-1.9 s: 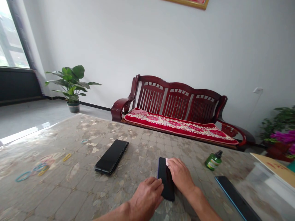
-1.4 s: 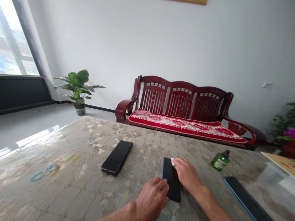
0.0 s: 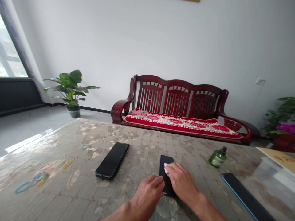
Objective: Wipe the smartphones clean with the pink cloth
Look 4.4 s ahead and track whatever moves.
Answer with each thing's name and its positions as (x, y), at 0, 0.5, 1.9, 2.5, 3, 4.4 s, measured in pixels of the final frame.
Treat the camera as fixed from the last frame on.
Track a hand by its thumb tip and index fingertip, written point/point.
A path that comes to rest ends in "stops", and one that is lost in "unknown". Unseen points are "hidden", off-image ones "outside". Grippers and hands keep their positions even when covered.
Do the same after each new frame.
small pink cloth: (166, 168) (165, 163) (168, 162) (169, 165) (165, 164) (178, 157)
left hand: (163, 189)/(165, 191) (166, 191)/(167, 190) (162, 191)/(165, 192) (164, 191)/(167, 190) (167, 191)/(169, 185) (157, 167)/(173, 162)
right hand: (170, 171)/(164, 171) (167, 166)/(162, 167) (171, 163)/(166, 165) (172, 167)/(167, 167) (167, 165)/(163, 168) (181, 155)/(177, 153)

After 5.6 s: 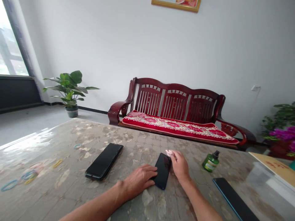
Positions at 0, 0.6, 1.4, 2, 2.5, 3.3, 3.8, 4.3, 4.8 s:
smartphone with purple-blue back: (162, 171) (161, 168) (161, 167) (161, 167) (161, 167) (160, 166) (161, 166) (160, 165) (159, 162)
small pink cloth: (170, 153) (165, 155) (160, 163) (157, 162) (156, 160) (161, 164) (163, 167) (162, 160) (164, 154)
left hand: (155, 184)/(159, 178) (158, 184)/(158, 180) (157, 183)/(156, 181) (157, 184)/(156, 181) (157, 182)/(156, 179) (157, 180)/(155, 180) (156, 180)/(156, 180) (155, 177)/(156, 176) (154, 173)/(155, 173)
right hand: (171, 153)/(168, 152) (167, 158)/(162, 155) (164, 167)/(158, 162) (161, 166)/(154, 163) (160, 162)/(154, 161) (164, 167)/(158, 164) (168, 172)/(160, 167) (166, 163)/(160, 160) (167, 157)/(161, 155)

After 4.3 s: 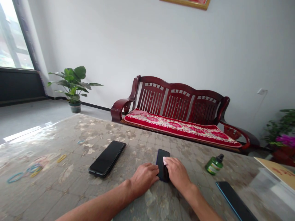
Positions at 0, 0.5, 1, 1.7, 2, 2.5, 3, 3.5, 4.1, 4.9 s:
small pink cloth: (165, 160) (167, 154) (165, 154) (162, 150) (159, 161) (161, 158) (165, 152) (170, 153) (172, 153) (164, 153)
left hand: (157, 177)/(158, 176) (157, 172)/(157, 173) (157, 172)/(157, 173) (157, 172)/(156, 174) (157, 171)/(158, 174) (158, 178)/(158, 171) (159, 181)/(159, 170) (160, 183)/(163, 173) (158, 172)/(165, 165) (151, 162)/(150, 166)
right hand: (169, 163)/(162, 160) (169, 157)/(164, 155) (168, 157)/(163, 155) (163, 152)/(159, 150) (162, 164)/(156, 163) (163, 159)/(160, 160) (167, 152)/(165, 153) (172, 152)/(170, 154) (175, 150)/(172, 153) (166, 154)/(163, 152)

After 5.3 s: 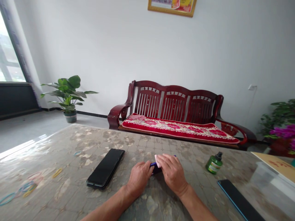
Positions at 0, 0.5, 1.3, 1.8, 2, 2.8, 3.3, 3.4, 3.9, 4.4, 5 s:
smartphone with purple-blue back: (158, 166) (159, 165) (159, 165) (158, 166) (157, 167) (162, 165) (162, 163) (161, 163) (160, 161) (158, 159) (161, 157)
small pink cloth: (158, 161) (155, 162) (157, 162) (162, 161) (159, 162) (175, 156) (174, 157) (173, 157) (175, 157) (172, 153) (172, 156)
left hand: (151, 166)/(150, 171) (152, 165)/(151, 170) (151, 165)/(150, 170) (151, 165)/(150, 170) (151, 165)/(150, 170) (153, 165)/(156, 163) (164, 163)/(164, 162) (166, 162)/(166, 161) (164, 156)/(164, 157) (161, 153)/(162, 154) (158, 149)/(158, 150)
right hand: (162, 164)/(155, 157) (159, 166)/(153, 158) (160, 166)/(154, 159) (164, 165)/(159, 157) (163, 165)/(157, 158) (179, 158)/(174, 154) (177, 159)/(173, 158) (176, 159)/(173, 157) (178, 159)/(173, 155) (176, 158)/(171, 150) (171, 158)/(168, 153)

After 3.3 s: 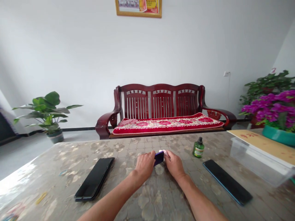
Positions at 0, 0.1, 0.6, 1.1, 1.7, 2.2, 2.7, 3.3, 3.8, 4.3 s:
smartphone with purple-blue back: (152, 160) (150, 161) (148, 159) (146, 158) (147, 155) (150, 157) (145, 165) (147, 166) (146, 164) (145, 164)
small pink cloth: (163, 152) (162, 152) (161, 152) (157, 149) (158, 151) (159, 151) (146, 160) (139, 166) (153, 157) (156, 153)
left hand: (153, 159)/(154, 159) (155, 159)/(155, 158) (152, 154)/(152, 154) (148, 152)/(149, 152) (143, 149)/(144, 149) (144, 152)/(144, 152) (139, 165)/(138, 169) (138, 166)/(138, 170) (136, 165)/(135, 168) (136, 165)/(135, 168)
right hand: (165, 153)/(162, 153) (164, 153)/(162, 153) (163, 153)/(159, 150) (160, 152)/(156, 146) (156, 153)/(154, 150) (157, 153)/(155, 149) (148, 160)/(144, 159) (141, 169)/(136, 162) (154, 160)/(150, 154) (159, 155)/(155, 150)

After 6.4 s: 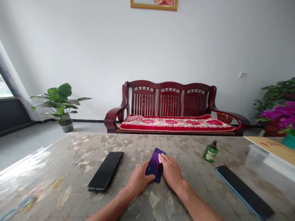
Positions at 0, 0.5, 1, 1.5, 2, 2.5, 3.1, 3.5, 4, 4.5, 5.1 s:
small pink cloth: (161, 158) (161, 160) (160, 161) (160, 161) (160, 163) (160, 163) (160, 162) (156, 152) (154, 151) (154, 161) (158, 163)
left hand: (151, 177)/(153, 163) (154, 184)/(155, 164) (155, 183)/(155, 168) (157, 183)/(158, 172) (158, 185)/(159, 174) (158, 183)/(159, 177) (158, 181)/(159, 178) (157, 179)/(158, 179) (158, 180)/(157, 179) (158, 180)/(158, 179) (157, 179)/(159, 176)
right hand: (165, 161)/(159, 156) (165, 162)/(158, 157) (164, 164)/(157, 159) (165, 165)/(158, 158) (163, 166)/(157, 162) (164, 167)/(156, 165) (164, 166)/(157, 164) (159, 155)/(154, 153) (157, 154)/(152, 152) (158, 163)/(152, 162) (163, 166)/(155, 164)

